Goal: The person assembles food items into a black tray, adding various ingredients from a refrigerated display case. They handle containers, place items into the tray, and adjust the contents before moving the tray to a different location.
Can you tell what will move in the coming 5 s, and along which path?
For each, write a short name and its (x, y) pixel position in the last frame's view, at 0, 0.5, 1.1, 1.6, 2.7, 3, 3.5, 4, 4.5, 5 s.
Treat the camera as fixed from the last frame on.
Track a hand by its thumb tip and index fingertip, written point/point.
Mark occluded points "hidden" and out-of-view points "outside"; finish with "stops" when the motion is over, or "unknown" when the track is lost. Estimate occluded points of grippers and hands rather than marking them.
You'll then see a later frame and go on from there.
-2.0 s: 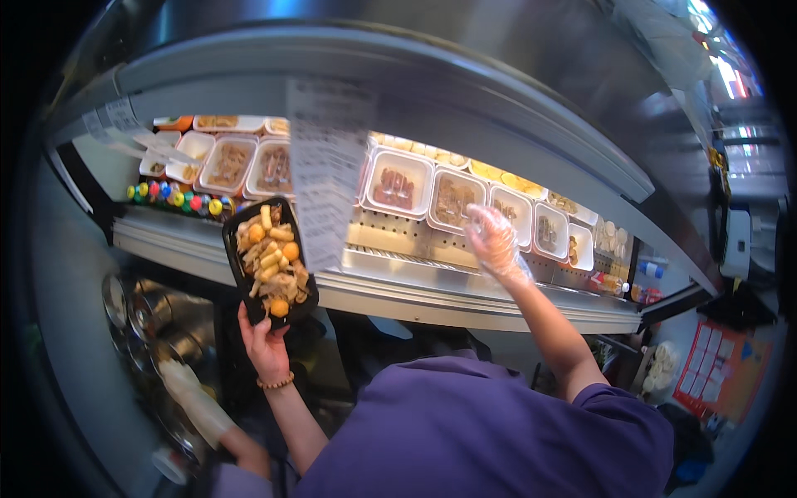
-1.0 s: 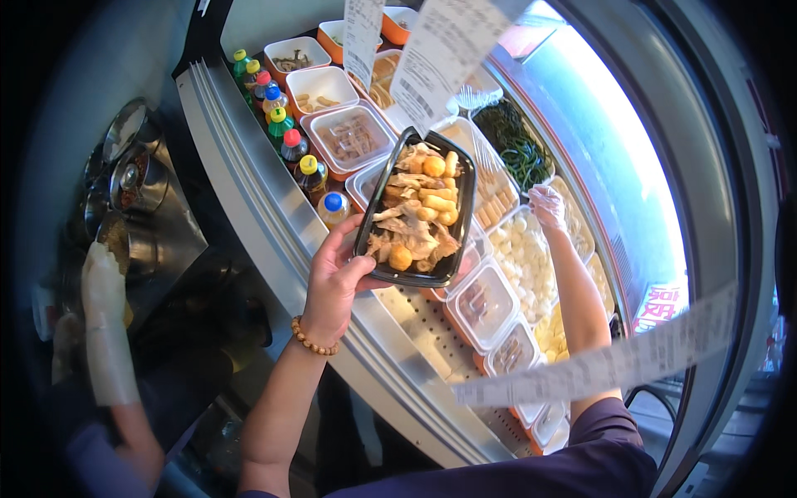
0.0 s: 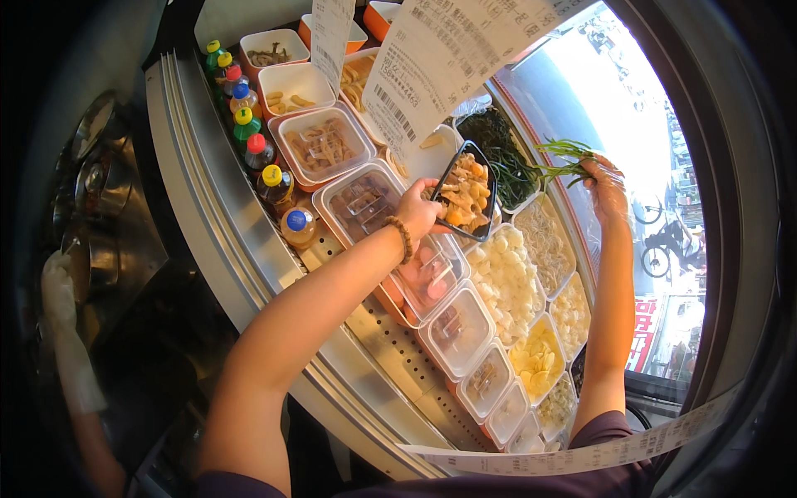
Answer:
black plastic food tray: (464, 192) (470, 201) (482, 208) (475, 214) (485, 386) (498, 415) (521, 429) (523, 431) (523, 466) (523, 472)
bunch of green seaweed strips: (567, 159) (547, 164) (488, 209) (476, 212) hidden hidden (524, 432) (522, 433) (521, 466) (519, 473)
left hand: (442, 209)/(441, 184) (437, 224)/(439, 194) (445, 235)/(447, 202) (434, 240)/(438, 210) (465, 389)/(475, 355) (481, 434)/(487, 403) (485, 458)/(488, 433) (490, 465)/(493, 440) outside/(497, 485) outside/(497, 491)
right hand: (586, 161)/(584, 156) (577, 157)/(573, 149) (504, 214)/(504, 208) (489, 237)/(490, 214) (512, 363)/(513, 356) (530, 410)/(536, 404) (556, 443)/(560, 433) (550, 442)/(551, 439) (535, 441)/(546, 428) (552, 442)/(563, 428)

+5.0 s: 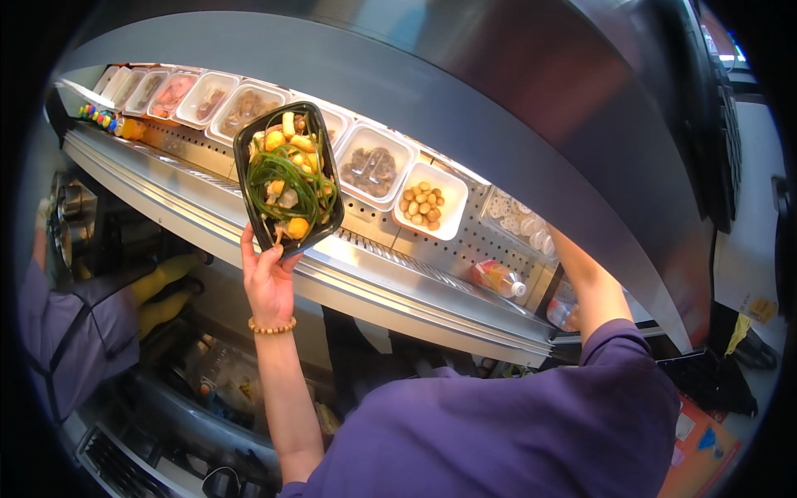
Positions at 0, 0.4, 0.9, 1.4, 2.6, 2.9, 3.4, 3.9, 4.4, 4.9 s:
black plastic food tray: (289, 179) (296, 192) (307, 186) (316, 189) (420, 155) (417, 161) (421, 158) (386, 150) (335, 160) (301, 160)
bunch of green seaweed strips: (286, 184) (295, 197) (307, 190) (315, 191) (422, 140) (412, 134) (420, 143) (390, 141) (335, 149) (302, 149)
handful of spongy tofu cubes: hidden hidden hidden hidden (416, 174) (415, 171) (416, 179) (373, 182) (328, 194) (298, 196)
clear plastic wrap sheet: hidden hidden hidden hidden hidden hidden hidden (467, 140) (461, 131) (446, 143)
left hand: (275, 249)/(255, 219) (286, 261)/(264, 230) (293, 252)/(273, 223) (296, 251)/(279, 221) (392, 193)/(383, 161) (390, 191)/(383, 159) (391, 198)/(384, 166) (352, 201)/(341, 165) (305, 221)/(291, 184) (276, 225)/(261, 189)
right hand: (480, 178)/(484, 151) (469, 180)/(473, 156) (462, 166)/(467, 145) (463, 158)/(468, 139) (445, 174)/(446, 145) (443, 174)/(436, 151) (450, 162)/(444, 139) (490, 158)/(488, 152) (487, 137)/(491, 136) (490, 189)/(493, 193)

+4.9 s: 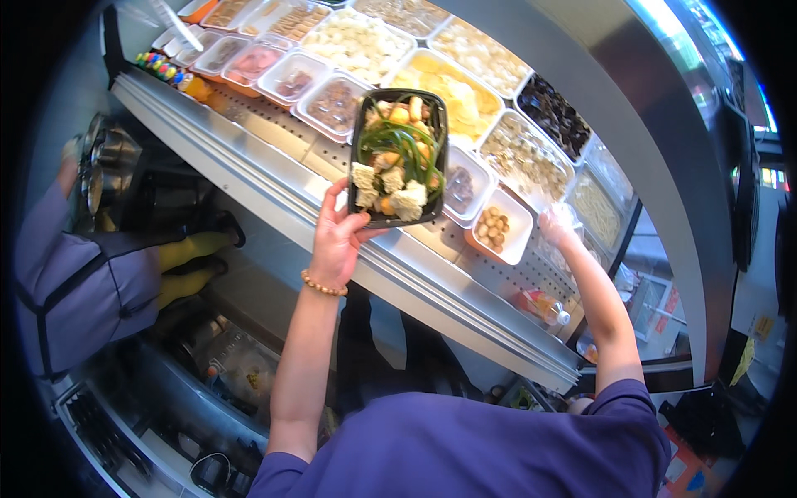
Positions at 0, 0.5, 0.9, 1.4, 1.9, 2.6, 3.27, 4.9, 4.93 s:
black plastic food tray: (398, 157) (410, 140) (421, 135) (479, 132) (509, 135) (506, 157) (484, 150) (448, 165) (439, 168)
bunch of green seaweed strips: (401, 146) (413, 128) (426, 118) (491, 119) (519, 124) (508, 138) (486, 131) (447, 150) (436, 152)
handful of spongy tofu cubes: (389, 190) (404, 173) (423, 153) (479, 142) (510, 146) (496, 172) (477, 165) (435, 198) (426, 202)
handful of black wood ear mushrooms: hidden hidden (572, 127) (580, 135) (580, 103) (538, 142) (506, 156) (475, 176) (465, 181)
handful of black wood ear mushrooms: hidden hidden hidden hidden hidden hidden (572, 129) (461, 115) (454, 116)
left hand: (362, 215)/(349, 177) (378, 196)/(365, 162) (393, 182)/(381, 149) (456, 160)/(450, 131) (491, 158)/(486, 131) (475, 184)/(474, 152) (454, 178)/(453, 144) (402, 216)/(399, 173) (392, 223)/(389, 177)
right hand: (544, 219)/(546, 223) (573, 170)/(575, 163) (570, 138)/(577, 136) (581, 135)/(582, 128) (586, 109)/(584, 103) (550, 127)/(550, 120) (570, 143)/(574, 136) (494, 125)/(485, 114) (491, 123)/(480, 112)

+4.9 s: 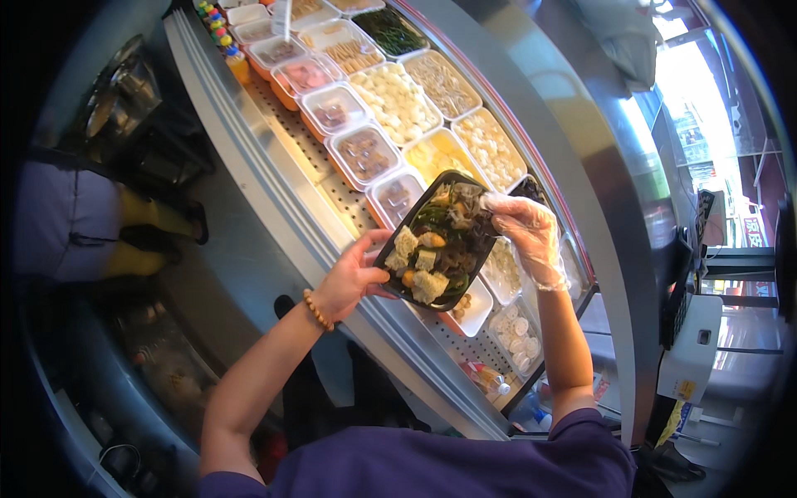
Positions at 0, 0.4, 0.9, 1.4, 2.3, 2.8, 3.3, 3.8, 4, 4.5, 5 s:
black plastic food tray: (440, 240) (292, 234) outside hidden hidden hidden hidden hidden hidden hidden hidden
bunch of green seaweed strips: (442, 227) (297, 217) outside hidden hidden hidden hidden hidden hidden hidden hidden
handful of spongy tofu cubes: (417, 265) (271, 268) (131, 36) hidden hidden hidden hidden outside stops
handful of black wood ear mushrooms: (458, 258) (327, 245) outside hidden hidden hidden hidden hidden hidden hidden hidden
handful of black wood ear mushrooms: (470, 203) (326, 172) outside hidden hidden hidden hidden hidden hidden hidden hidden
clear disposable plastic glove: hidden hidden hidden hidden hidden (152, 11) (283, 88) stops
left hand: (388, 275)/(394, 234) (230, 286)/(240, 228) (90, 61)/(126, 18) unknown
right hand: (497, 218)/(492, 206) (368, 204)/(360, 179) (333, 131)/(335, 119) (262, 71)/(262, 61) (237, 14)/(234, 39) (199, 107)/(232, 97) (354, 159)/(369, 161) (343, 168)/(360, 174) (337, 215)/(352, 220) (337, 225)/(352, 233) (340, 225)/(353, 232)

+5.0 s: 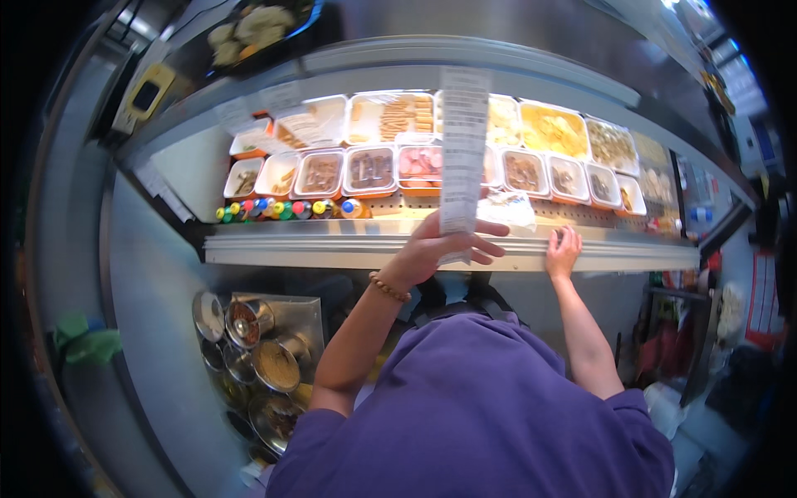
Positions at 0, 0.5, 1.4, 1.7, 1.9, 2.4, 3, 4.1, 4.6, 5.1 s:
long paper order receipt: (462, 162) (458, 155) (462, 156) (468, 154) (464, 156) (474, 166) (478, 167) stops
left hand: (479, 235)/(492, 197) (463, 221)/(476, 184) (472, 231)/(486, 191) (473, 228)/(488, 194) (471, 228)/(487, 197) (487, 221)/(497, 193) (484, 224)/(497, 195) (481, 236)/(493, 209) stops
right hand: (556, 235)/(563, 231) (563, 234)/(567, 232) (564, 233)/(568, 231) (562, 236)/(567, 234) (560, 235)/(564, 234) (558, 238)/(561, 235) (558, 237)/(561, 235) (489, 107)/(470, 89) (502, 92)/(483, 77) (512, 86)/(485, 75)

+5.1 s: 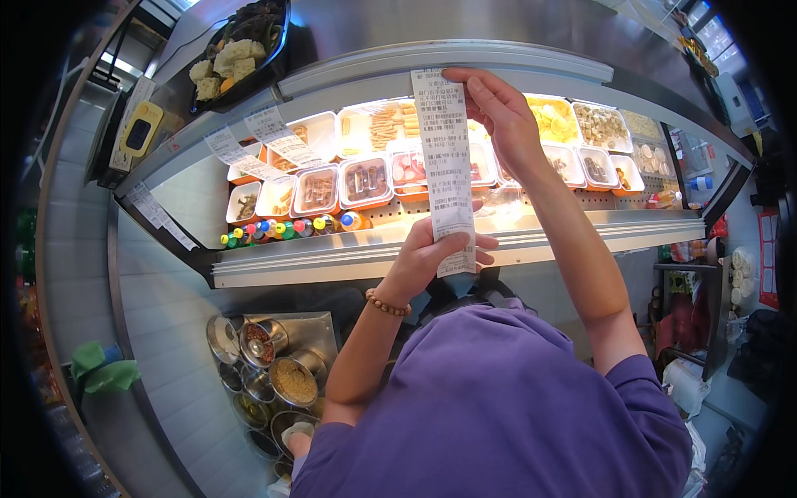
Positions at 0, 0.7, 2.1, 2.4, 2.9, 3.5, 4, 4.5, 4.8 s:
long paper order receipt: (446, 169) (446, 169) (445, 169) (446, 167) (438, 167) (386, 167) (391, 165) (393, 159) (394, 157)
right hand: (471, 80)/(444, 74) (472, 78)/(445, 73) (488, 81)/(470, 76) (483, 100)/(475, 94) (465, 111)/(457, 100) (408, 123)/(403, 108) (532, 136)/(529, 128) (540, 212)/(545, 208) (511, 199)/(524, 196)

